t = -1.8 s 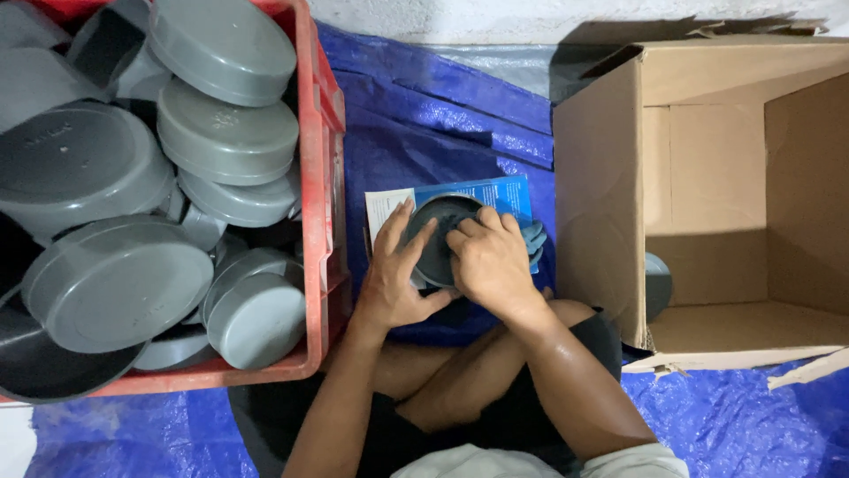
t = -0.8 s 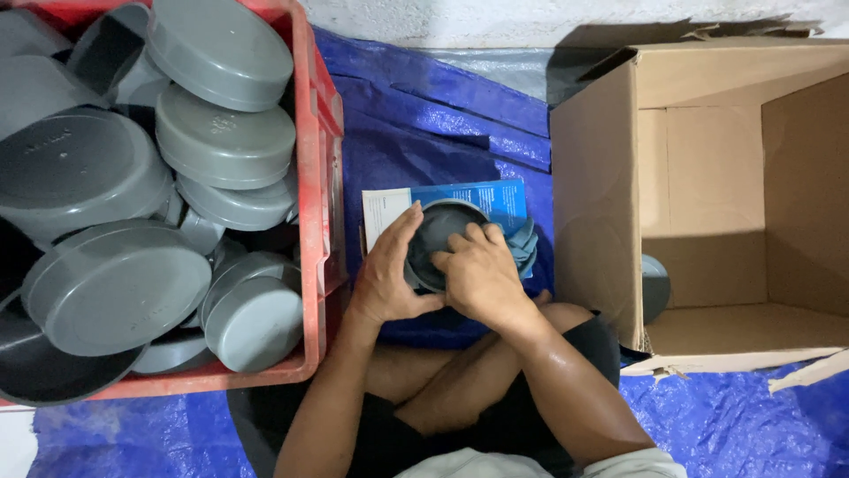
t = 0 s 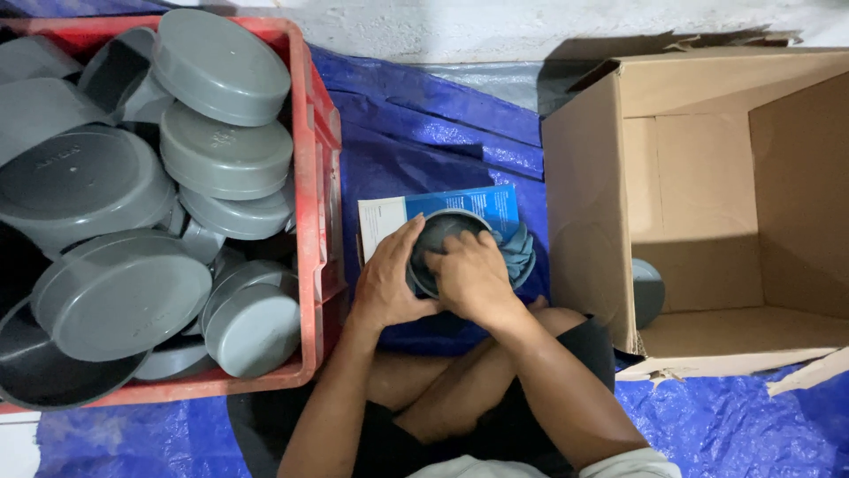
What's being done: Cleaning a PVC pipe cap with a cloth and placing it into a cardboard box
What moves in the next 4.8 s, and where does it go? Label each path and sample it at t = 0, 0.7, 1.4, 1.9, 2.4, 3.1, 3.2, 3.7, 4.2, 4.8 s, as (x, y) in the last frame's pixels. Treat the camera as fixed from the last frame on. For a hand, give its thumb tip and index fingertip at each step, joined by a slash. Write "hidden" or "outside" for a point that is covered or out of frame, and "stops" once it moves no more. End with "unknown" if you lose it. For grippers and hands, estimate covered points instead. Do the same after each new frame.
dark teal cloth: (512, 252) (505, 262) (508, 284) (508, 271) (507, 265) (524, 282) (520, 291) (449, 265) (456, 262) (445, 254)
right hand: (438, 275)/(433, 269) (437, 260)/(422, 243) (435, 265)/(428, 241) (433, 269)/(428, 263) (430, 305)/(437, 283) (443, 282)/(463, 283) (421, 279)/(438, 280) (451, 274)/(449, 272) (463, 267)/(461, 262) (430, 276)/(436, 254)

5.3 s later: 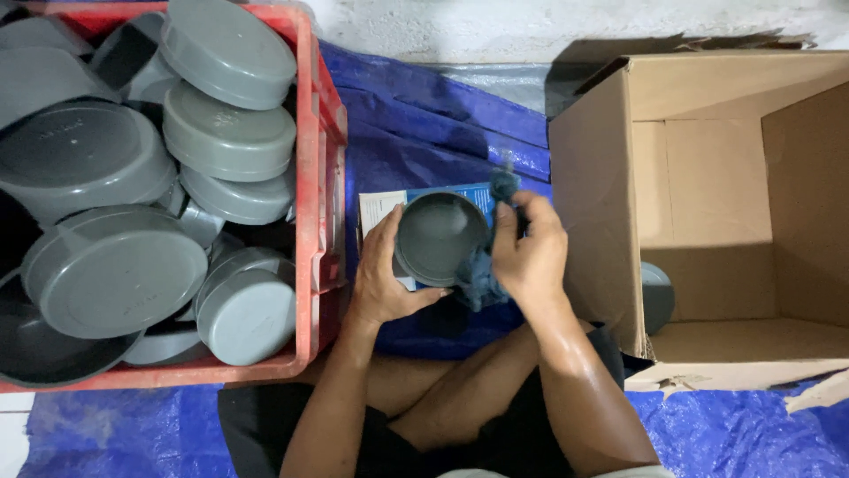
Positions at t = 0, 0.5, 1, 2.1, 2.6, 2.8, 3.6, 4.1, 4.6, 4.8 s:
gray PVC pipe cap: (442, 238) (439, 231) (439, 234) (423, 228) (436, 231) (436, 236) (440, 236) (574, 238) (756, 271) (746, 288)
dark teal cloth: (488, 259) (470, 278) (476, 275) (479, 255) stops
left hand: (446, 293)/(397, 206) (447, 279)/(400, 210) (450, 284)/(401, 211) (434, 283)/(375, 209) (429, 288)/(371, 234) (431, 291)/(376, 237) (420, 247)/(410, 213) (549, 250)/(547, 210) (738, 279)/(733, 218) (728, 306)/(737, 242)
right hand: (505, 206)/(512, 197) (471, 271)/(477, 268) (481, 253)/(492, 242) (491, 223)/(492, 183) (469, 250)/(481, 187) (468, 256)/(480, 192) (469, 228)/(477, 186) (603, 232)/(616, 190) (783, 270)/(793, 240) (774, 285)/(774, 265)

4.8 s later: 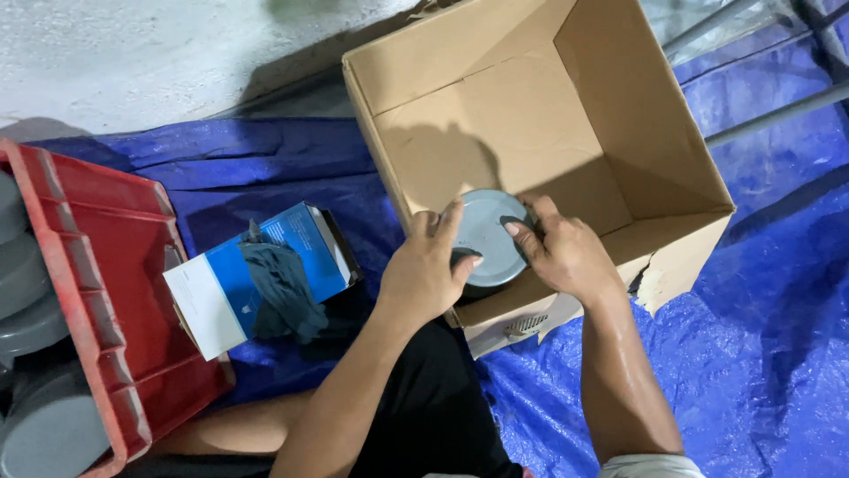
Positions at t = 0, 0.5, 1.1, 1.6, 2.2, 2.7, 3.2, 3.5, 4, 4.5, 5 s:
gray PVC pipe cap: (487, 239) (484, 252) (482, 259) (472, 264) stops
left hand: (474, 262)/(458, 202) (472, 280)/(457, 225) (459, 244)/(454, 244) (464, 256)/(466, 231) (374, 276)/(365, 252) (219, 329)/(203, 307) outside outside outside outside outside
right hand: (510, 227)/(517, 205) (506, 244)/(515, 233) (505, 264)/(507, 237) (494, 245)/(494, 226) (394, 261)/(394, 237) (241, 310)/(229, 286) (74, 405)/(42, 378) (41, 450)/outside outside outside outside

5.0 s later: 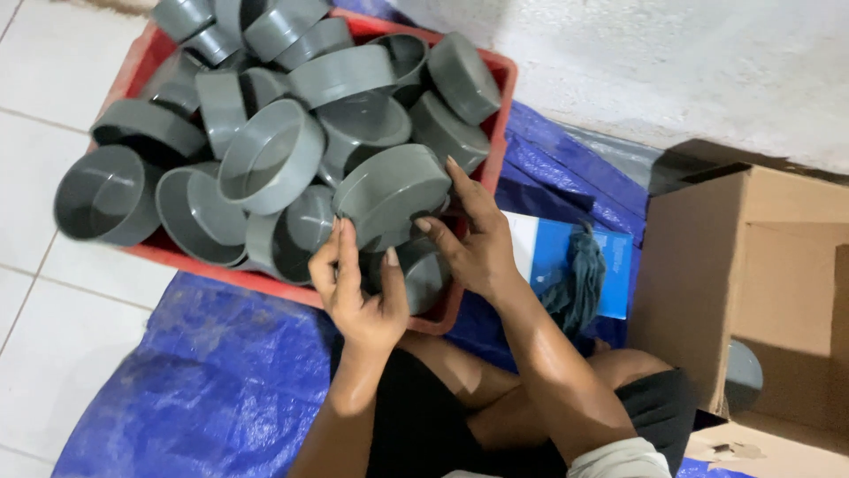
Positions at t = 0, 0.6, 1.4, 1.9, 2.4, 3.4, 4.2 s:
dark teal cloth: (577, 281) (577, 281) (577, 281) (580, 297) (586, 245) (580, 244) (584, 264)
gray PVC pipe cap: (393, 197) (548, 228) (557, 262) (554, 259) (565, 261) stops
left hand: (386, 252)/(346, 225) (545, 271)/(525, 226) (558, 306)/(546, 233) (571, 306)/(559, 234) (573, 305)/(558, 222) (560, 301)/(546, 221) (559, 301)/(557, 224)
right hand: (421, 222)/(453, 160) (564, 248)/(606, 209) (580, 275)/(603, 249) (585, 294)/(592, 269) (584, 265)/(586, 233) (564, 260)/(572, 232) (568, 310)/(570, 261)

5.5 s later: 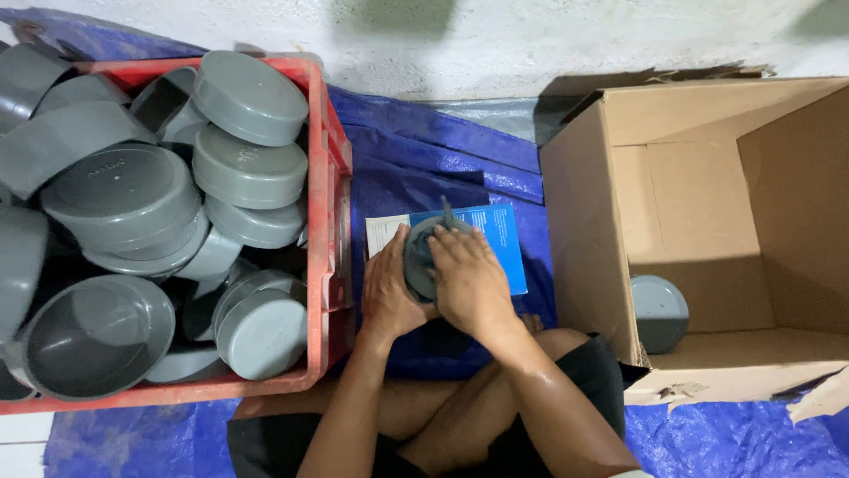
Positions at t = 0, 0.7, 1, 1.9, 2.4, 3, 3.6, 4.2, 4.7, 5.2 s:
dark teal cloth: (443, 239) (442, 237) (434, 260) (460, 291) (503, 255) (447, 233) (444, 248) (455, 278) (461, 281) (468, 288)
left hand: (445, 304)/(403, 226) (443, 305)/(406, 225) (433, 299)/(392, 226) (440, 306)/(398, 224) (444, 312)/(406, 226) (446, 312)/(401, 225) (435, 307)/(408, 227) (433, 308)/(407, 227) (435, 317)/(406, 227) (438, 329)/(418, 237)
right hand: (430, 272)/(431, 238) (434, 259)/(437, 224) (436, 301)/(415, 273) (468, 289)/(454, 284) (547, 223)/(555, 205) (449, 249)/(433, 235) (428, 252)/(427, 229) (453, 273)/(447, 260) (460, 265)/(462, 240) (464, 277)/(481, 244)

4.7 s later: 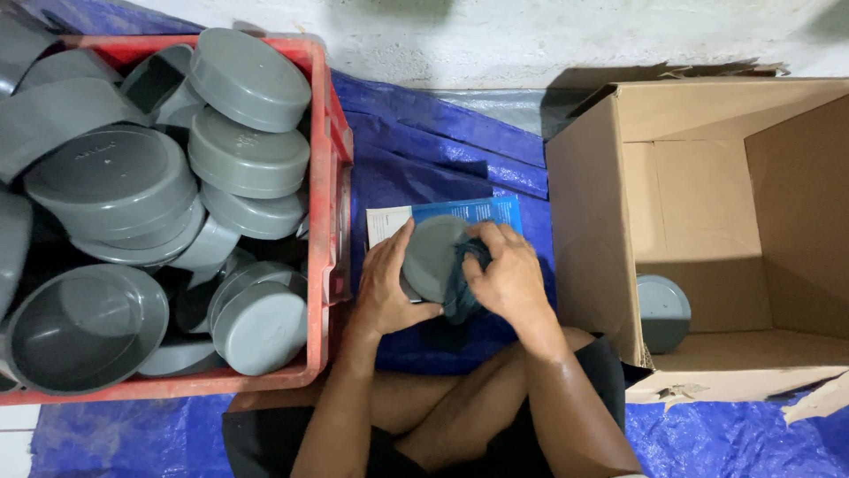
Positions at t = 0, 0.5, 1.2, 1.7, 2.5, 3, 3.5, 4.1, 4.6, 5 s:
dark teal cloth: (466, 276) (473, 284) (467, 265) (466, 229) (468, 245) (471, 256) (478, 246) (485, 240) (467, 245) (483, 251)
gray PVC pipe cap: (439, 259) (445, 270) (445, 260) (445, 257) (441, 251) (437, 257) (446, 263) (454, 268) (447, 268) (448, 271)
left hand: (438, 313)/(410, 220) (441, 324)/(423, 230) (440, 311)/(412, 225) (444, 305)/(407, 220) (458, 303)/(415, 221) (448, 287)/(414, 239) (443, 281)/(441, 252) (451, 306)/(454, 262) (452, 299)/(447, 259) (443, 292)/(447, 253)
right hand: (464, 259)/(467, 234) (470, 273)/(487, 238) (454, 266)/(471, 226) (441, 256)/(431, 225) (470, 262)/(463, 231) (462, 286)/(459, 258) (476, 267)/(474, 242) (497, 242)/(489, 228) (468, 265)/(464, 241) (481, 263)/(479, 243)

